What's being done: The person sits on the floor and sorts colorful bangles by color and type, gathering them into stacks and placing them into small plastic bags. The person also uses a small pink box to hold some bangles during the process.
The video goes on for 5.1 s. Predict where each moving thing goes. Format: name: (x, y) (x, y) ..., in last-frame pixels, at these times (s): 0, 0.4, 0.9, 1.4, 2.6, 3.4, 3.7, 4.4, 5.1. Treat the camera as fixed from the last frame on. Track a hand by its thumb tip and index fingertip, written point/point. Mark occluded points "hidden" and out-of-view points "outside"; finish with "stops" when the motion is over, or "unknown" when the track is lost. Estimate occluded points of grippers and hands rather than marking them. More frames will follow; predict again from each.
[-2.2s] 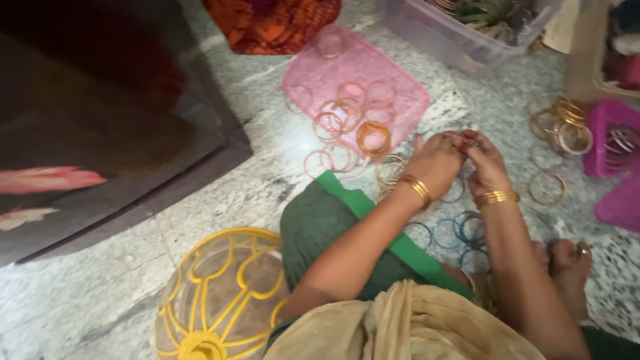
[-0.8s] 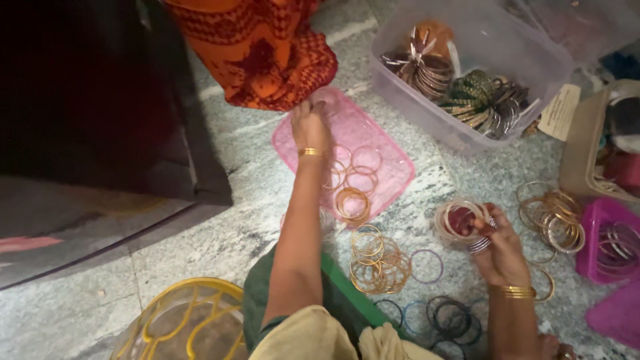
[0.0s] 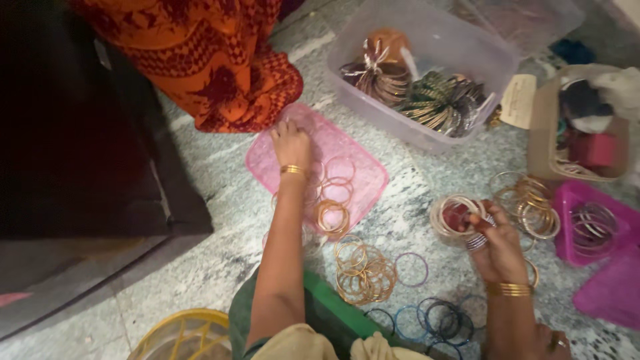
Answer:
stack of red, purple and clear bangles: (459, 220) (465, 225) (459, 240) (447, 245) (447, 235) (450, 231) (450, 235) (425, 222) (422, 215)
small bunch of clear bangles: (299, 122) (358, 137) (440, 222) (431, 226) (416, 222) (421, 218) (424, 223) (395, 203) (386, 198)
left hand: (302, 134)/(299, 133) (360, 153)/(357, 147) (426, 230)/(422, 223) (429, 228)/(429, 219) (426, 236)/(431, 222) (421, 230)/(431, 217) (426, 232)/(438, 214) (397, 204)/(402, 198) (365, 179)/(361, 182)
right hand: (475, 222)/(480, 204) (474, 225)/(478, 209) (447, 222)/(455, 209) (445, 217)/(449, 206) (424, 230)/(420, 204) (502, 218)/(466, 202) (500, 219)/(466, 201) (460, 209)/(451, 190) (474, 216)/(474, 197)

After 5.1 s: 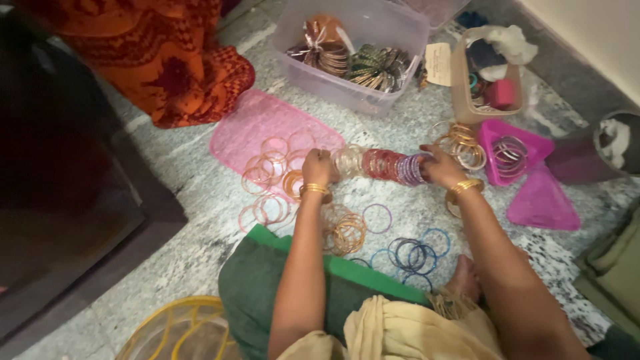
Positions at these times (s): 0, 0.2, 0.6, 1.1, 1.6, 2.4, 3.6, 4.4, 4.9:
small clear plastic bag: (532, 90) (532, 90) (543, 79) (560, 64) (390, 133) (357, 171) (344, 166) (360, 160) (370, 168)
left hand: (327, 150)/(324, 155) (326, 149)/(324, 151) (318, 158)/(316, 140) (326, 140)/(325, 127) (386, 158)/(379, 145) (335, 155)/(335, 153) (324, 152)/(323, 148) (352, 160)/(346, 147) (361, 156)/(352, 154)
right hand: (425, 163)/(422, 149) (432, 161)/(431, 144) (531, 101)/(530, 92) (565, 75)/(572, 66) (407, 141)/(403, 136) (371, 163)/(372, 157) (344, 180)/(345, 158) (363, 172)/(366, 167) (387, 165)/(383, 159)

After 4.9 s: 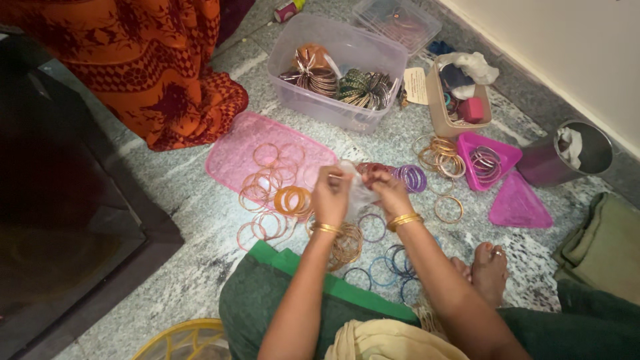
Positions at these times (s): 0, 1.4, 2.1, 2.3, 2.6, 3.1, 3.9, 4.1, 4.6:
small clear plastic bag: (356, 188) (357, 185) (352, 202) (351, 207) (351, 207) (351, 207) (360, 196) (376, 216) (373, 211)
small pink hinged box: (472, 110) (463, 106) (356, 165) (338, 171) (337, 171) (346, 162) (393, 201) (402, 217) (411, 224)
left hand: (348, 177)/(340, 175) (343, 184)/(347, 175) (367, 184)/(342, 140) (353, 185)/(335, 149) (346, 182)/(331, 155) (338, 175)/(325, 140) (358, 184)/(352, 165) (362, 206)/(382, 187) (365, 207)/(367, 207)
right hand: (371, 184)/(367, 179) (469, 109)/(472, 97) (363, 185)/(365, 148) (346, 193)/(347, 158) (352, 191)/(349, 158) (360, 185)/(358, 146) (416, 210)/(397, 184) (427, 222)/(404, 199) (429, 229)/(410, 209)

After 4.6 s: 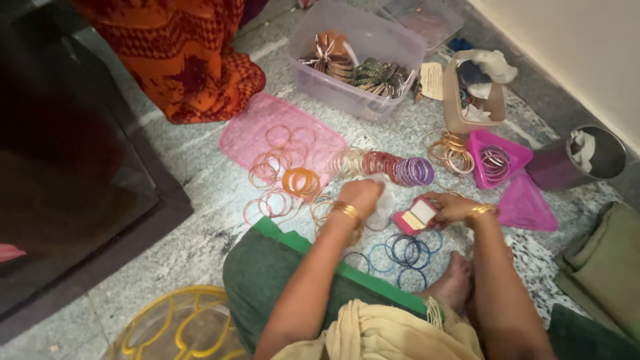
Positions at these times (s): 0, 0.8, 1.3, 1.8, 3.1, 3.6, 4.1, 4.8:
small clear plastic bag: (380, 200) (379, 180) (364, 180) (349, 168) (366, 154) (361, 170) (349, 173) (392, 146)
small pink hinged box: (416, 215) (393, 212) stops
left hand: (372, 194)/(375, 194) (370, 178)/(376, 170) (369, 186)/(366, 178) (346, 157)/(349, 165) (330, 157)/(346, 153) (350, 157)/(373, 151) (345, 155)/(361, 146) (365, 173)/(371, 171)
right hand: (434, 221)/(417, 201) (392, 171)/(396, 165) (398, 167)/(388, 162) (374, 183)/(370, 169) (402, 148)/(402, 134) (377, 142)/(382, 137) (358, 149)/(366, 141) (425, 123)/(418, 118)

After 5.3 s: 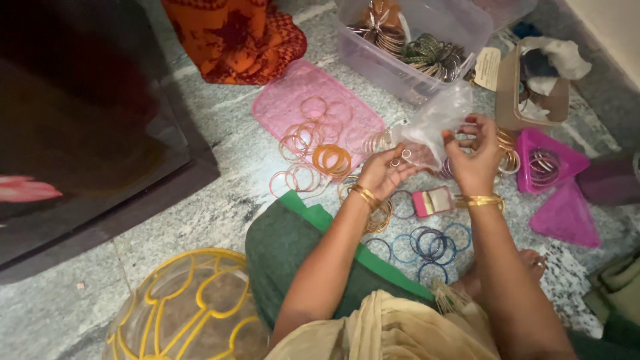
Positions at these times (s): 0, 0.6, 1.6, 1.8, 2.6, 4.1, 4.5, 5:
small clear plastic bag: (436, 122) (420, 135) (457, 109) stops
small pink hinged box: (433, 202) (433, 202) (433, 202) (433, 202) (433, 202) (414, 182) (407, 180) (417, 178)
small metal rings: (402, 157) hidden (403, 157) (405, 161) (410, 161) hidden (399, 177) (411, 176)
left hand: (398, 149)/(412, 148) (402, 157)/(410, 159) (383, 122)/(429, 128) (390, 126)/(434, 133) (390, 122)/(436, 128) (418, 157)/(408, 182) (382, 143)/(393, 143) (412, 142)/(420, 141)
right hand: (445, 132)/(469, 118) (436, 142)/(446, 129) (452, 154)/(452, 143) (427, 162)/(425, 145) (429, 164)/(433, 150) (416, 192)/(420, 172) (413, 189)/(418, 170) (419, 188)/(423, 171)

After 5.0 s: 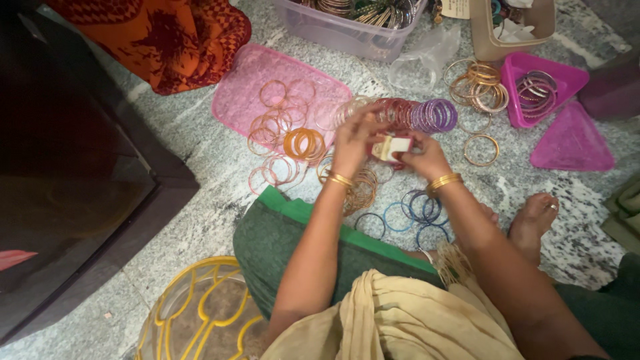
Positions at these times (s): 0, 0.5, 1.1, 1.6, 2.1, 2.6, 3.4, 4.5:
stack of red, purple and clear bangles: (397, 114) (397, 114) (397, 114) (397, 114) (397, 114) (397, 114) (397, 114) (374, 115)
small pink hinged box: (392, 148) (424, 128) (405, 151) (389, 146) (327, 146) (331, 147) (414, 166) (414, 166)
small metal rings: (384, 148) (416, 125) hidden hidden hidden hidden hidden hidden
left hand: (369, 115)/(379, 111) (389, 170)/(389, 174) (386, 149)/(385, 147) (374, 129)/(380, 125) (314, 131)/(317, 128) (325, 133)/(319, 125) (327, 111)/(320, 106) (332, 101)/(318, 102)
right hand: (398, 156)/(401, 136) (434, 138)/(434, 116) (403, 152)/(406, 134) (394, 147)/(396, 132) (402, 148)/(397, 143) (397, 143)/(396, 131) (457, 115)/(457, 112) (381, 132)/(394, 79)

